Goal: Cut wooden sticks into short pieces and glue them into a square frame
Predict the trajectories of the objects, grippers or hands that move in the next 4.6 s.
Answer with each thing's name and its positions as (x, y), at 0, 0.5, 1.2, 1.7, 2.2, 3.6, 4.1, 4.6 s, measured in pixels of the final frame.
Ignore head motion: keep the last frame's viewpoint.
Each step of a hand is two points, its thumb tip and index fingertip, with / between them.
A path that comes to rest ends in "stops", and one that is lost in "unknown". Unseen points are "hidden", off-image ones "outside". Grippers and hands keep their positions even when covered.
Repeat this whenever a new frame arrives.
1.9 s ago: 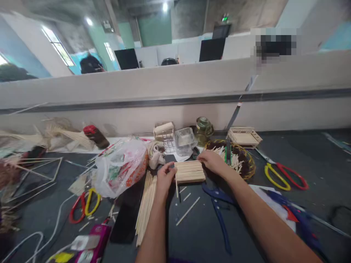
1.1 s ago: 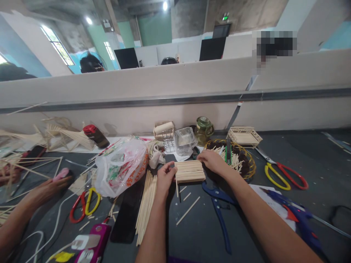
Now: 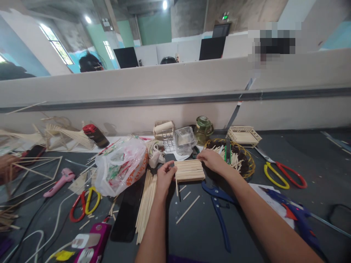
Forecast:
thin wooden stick: (177, 183) (176, 183) (175, 183) (176, 178) (175, 179) (184, 201) (188, 216) (187, 213)
left hand: (177, 167)/(175, 162) (177, 167)/(175, 162) (177, 167)/(175, 162) (178, 167)/(175, 162) (177, 167)/(175, 162) (182, 206)/(185, 197) (186, 225)/(192, 216) (182, 220)/(187, 221)
right hand: (202, 158)/(198, 162) (201, 158)/(197, 157) (178, 185)/(174, 184) (175, 182)/(175, 181) (175, 182)/(176, 181) (189, 204)/(186, 207) (191, 225)/(189, 233) (210, 221)/(226, 193)

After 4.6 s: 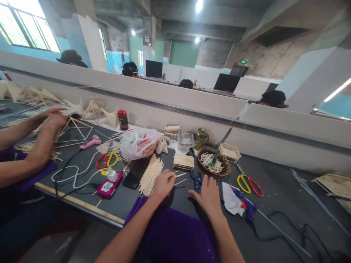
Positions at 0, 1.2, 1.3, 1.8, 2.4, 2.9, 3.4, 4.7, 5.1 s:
blue-handled cutters: (199, 185) (186, 193) (186, 193) (184, 194) (184, 190) (185, 189) (188, 184) (199, 176) (202, 187)
thin wooden stick: (179, 175) (178, 178) (178, 178) (181, 181) (184, 179) (185, 178) (187, 172) (174, 166) (183, 159)
left hand: (175, 178)/(177, 180) (174, 182)/(174, 179) (174, 182)/(174, 179) (177, 185)/(178, 179) (181, 180)/(181, 176) (182, 179)/(182, 177) (183, 176)/(184, 174) (177, 168)/(177, 168) (184, 164)/(185, 162)
right hand: (191, 189)/(205, 176) (189, 201)/(183, 187) (189, 201)/(182, 187) (189, 200)/(181, 184) (188, 195)/(183, 180) (190, 194)/(185, 186) (187, 186)/(187, 185) (195, 178)/(194, 181) (199, 189)/(206, 187)

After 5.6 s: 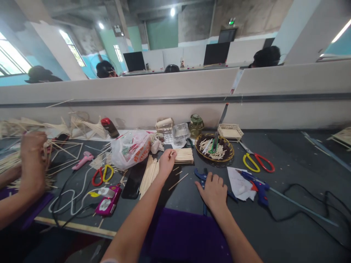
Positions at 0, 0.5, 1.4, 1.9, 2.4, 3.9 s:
thin wooden stick: (171, 153) (167, 159) (160, 171) (162, 172) (158, 170) (156, 176)
long thin wooden stick: (178, 182) (178, 182) (178, 182) (178, 182) (178, 182) (180, 150)
small wooden stick offcut: (176, 169) (176, 169) (174, 167) (172, 151) hidden hidden
small wooden stick offcut: (179, 173) (179, 173) (175, 169) (173, 152) hidden hidden
right hand: (199, 181)/(210, 174) (189, 172)/(186, 172) (177, 169)/(178, 169) (173, 155)/(175, 151) unknown

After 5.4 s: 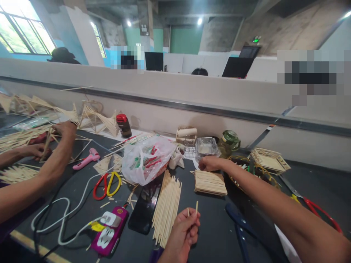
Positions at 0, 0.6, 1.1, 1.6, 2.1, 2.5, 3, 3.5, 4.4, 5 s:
thin wooden stick: (189, 213) (189, 211) (190, 212) (190, 212) (190, 212) (190, 211) (190, 212) (190, 211) (202, 219) (210, 233)
short cut wooden stick piece: (196, 208) (197, 207) (198, 207) (198, 207) (197, 207) (198, 207) (198, 207) (198, 207) (212, 214) (229, 226)
left hand: (197, 213)/(197, 217) (198, 211)/(197, 216) (199, 213)/(199, 216) (200, 214)/(198, 215) (199, 215)/(198, 215) (199, 214)/(198, 215) (199, 214)/(198, 215) (200, 215)/(198, 214) (214, 221)/(211, 222) (205, 213)/(220, 225)
right hand: (204, 173)/(202, 172) (205, 172)/(203, 171) (211, 168)/(208, 168) (215, 177)/(212, 176) (215, 176)/(214, 176) (231, 175)/(229, 176) (229, 182)/(230, 183) (228, 179)/(229, 180) (216, 220)/(211, 213) (232, 222)/(225, 221)

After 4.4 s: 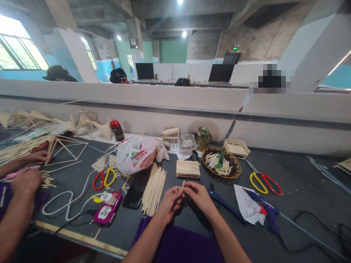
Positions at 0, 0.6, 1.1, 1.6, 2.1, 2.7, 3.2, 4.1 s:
thin wooden stick: (176, 190) (182, 198) (182, 201) (183, 201) (185, 205) (183, 196) (174, 186) (176, 167)
short cut wooden stick piece: (183, 186) (193, 190) (194, 197) (188, 198) (186, 201) (189, 210) (187, 197) (184, 197)
left hand: (183, 189)/(184, 192) (179, 186)/(189, 192) (174, 186)/(187, 189) (175, 185)/(190, 190) (185, 194)/(187, 195) (183, 192)/(186, 191) (177, 181)/(178, 180) (179, 163)/(178, 164)
right hand: (185, 188)/(183, 186) (194, 187)/(192, 189) (192, 193)/(192, 193) (184, 201)/(185, 203) (184, 203)/(184, 208) (185, 201)/(186, 206) (186, 202)/(184, 196) (186, 200)/(183, 196)

